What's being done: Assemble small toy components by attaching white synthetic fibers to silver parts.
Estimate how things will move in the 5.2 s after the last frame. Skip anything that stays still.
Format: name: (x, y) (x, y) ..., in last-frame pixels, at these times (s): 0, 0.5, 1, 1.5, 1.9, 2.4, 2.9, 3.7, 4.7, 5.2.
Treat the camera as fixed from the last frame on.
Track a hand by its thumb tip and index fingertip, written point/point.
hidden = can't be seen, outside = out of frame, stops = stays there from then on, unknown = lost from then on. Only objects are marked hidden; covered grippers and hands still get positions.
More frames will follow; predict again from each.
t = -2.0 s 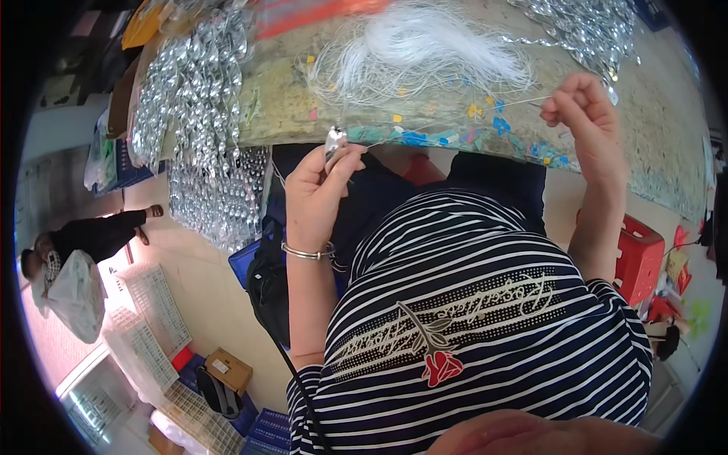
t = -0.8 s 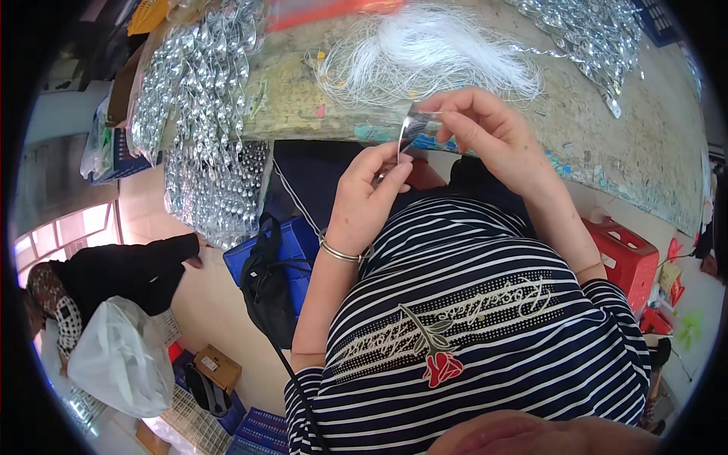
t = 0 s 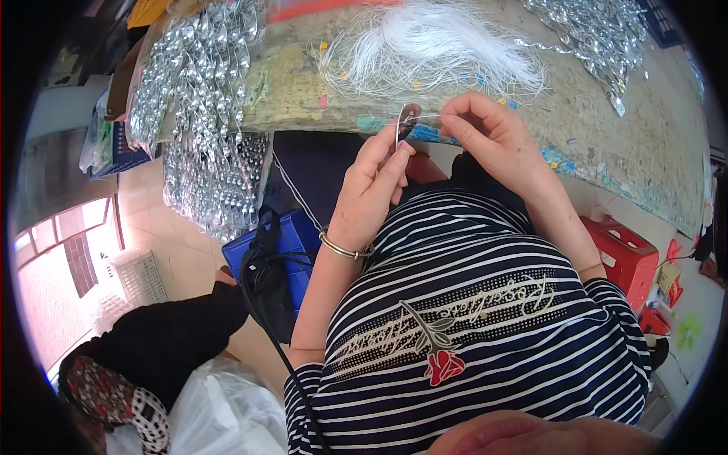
twisted silver strip: (402, 131) (398, 132) (401, 134) (403, 136) (400, 136) (397, 134) (409, 145) (407, 152) (433, 163) (422, 169)
white string: (425, 117) (432, 111) (436, 110) (437, 110) (434, 115) (425, 135) (438, 129) (432, 116) (449, 144) (442, 143)
left hand: (405, 154)/(401, 123) (397, 155)/(395, 125) (401, 157)/(400, 129) (401, 159)/(401, 129) (399, 160)/(401, 132) (396, 159)/(398, 131) (416, 162)/(418, 128) (407, 174)/(413, 130) (421, 185)/(439, 149) (413, 152)/(417, 149)
right hand: (448, 124)/(444, 121) (457, 115)/(453, 113) (462, 110)/(459, 110) (464, 110)/(459, 108) (459, 119)/(456, 117) (450, 147)/(447, 143) (454, 138)/(451, 133) (447, 135)/(440, 124) (455, 121)/(448, 129) (414, 130)/(408, 132)

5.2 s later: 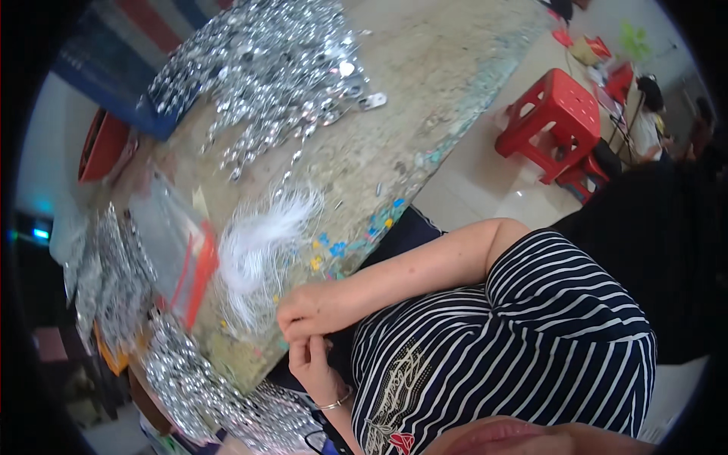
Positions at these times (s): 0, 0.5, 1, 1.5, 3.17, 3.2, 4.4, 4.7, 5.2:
twisted silver strip: (326, 338) (325, 347) (311, 357) (316, 350) hidden hidden hidden hidden (285, 411)
white string: (314, 318) (312, 320) (310, 323) (329, 324) (297, 320) (296, 320) (283, 341) (284, 334) (274, 340)
left hand: (314, 334)/(315, 328) (311, 329)/(314, 330) (304, 329)/(308, 331) (306, 334)/(309, 334) (292, 362)/(295, 360) (291, 363)/(294, 360) (291, 344)/(295, 342) (291, 340)/(294, 337) (287, 346)/(289, 340)
right hand: (291, 338)/(295, 336) (293, 329)/(295, 322) (323, 329)/(333, 321) (343, 314)/(351, 313) (304, 271)/(309, 273) (300, 267)/(305, 269) (275, 336)/(279, 330) (266, 328)/(272, 328) (275, 337)/(274, 339)

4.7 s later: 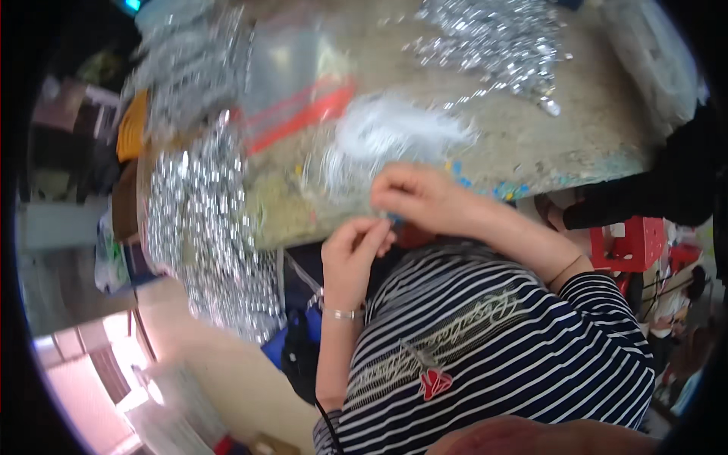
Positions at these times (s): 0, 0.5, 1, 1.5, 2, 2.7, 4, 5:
twisted silver strip: hidden (316, 289) (317, 292) (314, 312) (315, 319) (321, 292) (311, 329) (310, 316)
white string: (383, 216) (371, 215) (378, 219) (376, 232) (387, 229) (387, 221) hidden hidden
left hand: (381, 226)/(383, 226) (379, 229)/(383, 224) (387, 232)/(389, 227) (386, 239)/(388, 236) (380, 237)/(383, 236) (391, 234)/(393, 229) (371, 262)/(373, 256) (367, 268)/(371, 264)
right hand: (379, 199)/(379, 203) (381, 212)/(372, 214) (385, 210)/(383, 213) (382, 227)/(385, 228) (390, 227)/(389, 224) (396, 210)/(391, 213) (378, 210)/(364, 202) (273, 299)/(258, 292)

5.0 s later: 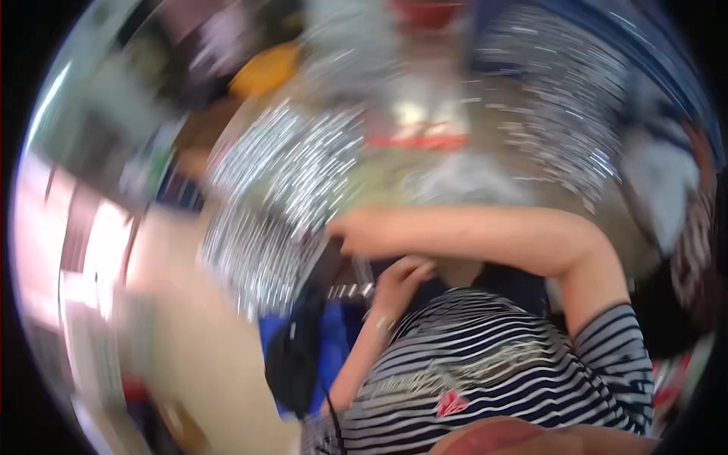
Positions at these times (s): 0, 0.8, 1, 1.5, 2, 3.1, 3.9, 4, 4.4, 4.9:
twisted silver strip: (353, 290) (354, 295) (348, 290) (364, 288) (367, 275) (372, 276) hidden hidden hidden hidden
left hand: (427, 267)/(429, 268) (448, 265)/(451, 262) (441, 276)/(443, 266) (428, 278)/(430, 278) (428, 250)/(431, 248) (442, 264)/(442, 263) (430, 242)/(434, 240) (431, 239)/(434, 237) (433, 241)/(435, 240) (442, 245)/(442, 250)
right hand: (341, 249)/(329, 239) (220, 277)/(197, 267) (239, 274)/(220, 264) (347, 258)/(336, 247) (443, 239)/(433, 239) (446, 249)/(441, 248) (449, 251)/(447, 252) (448, 248)/(449, 252) (450, 253)/(446, 254) (455, 245)/(454, 251)

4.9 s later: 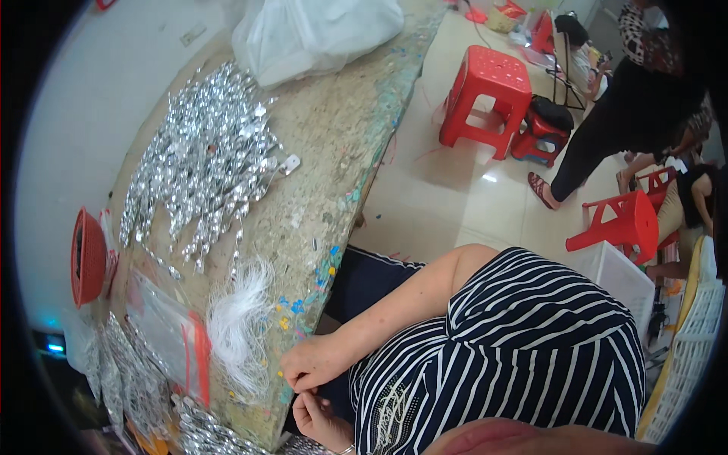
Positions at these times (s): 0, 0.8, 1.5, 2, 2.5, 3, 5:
left hand: (301, 397)/(307, 394) (322, 365)/(325, 363) (331, 376)/(335, 374) (330, 374)/(335, 375) (336, 373)/(340, 376) (338, 383)/(344, 386) (323, 387)/(320, 381)
right hand: (301, 392)/(308, 388) (317, 364)/(319, 359) (321, 374)/(325, 370) (327, 377)/(329, 372) (334, 377)/(334, 371) (331, 385)/(333, 379) (315, 375)/(316, 378)

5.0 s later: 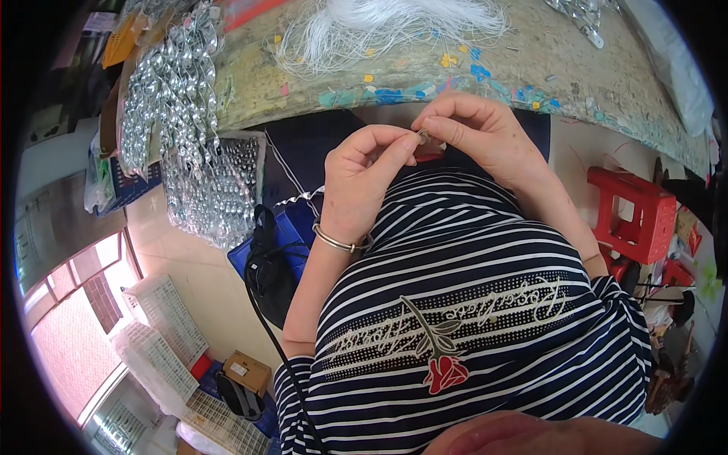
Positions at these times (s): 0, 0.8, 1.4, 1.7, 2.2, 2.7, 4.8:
white string: (421, 135) (418, 129) (411, 128) (412, 129) (410, 128) (409, 130) (414, 122)
right hand: (431, 126)/(420, 129) (429, 117)/(426, 125) (426, 135)/(410, 118) (424, 137)/(411, 123) (423, 134)/(417, 131) (425, 132)/(414, 128) (442, 115)/(434, 127)

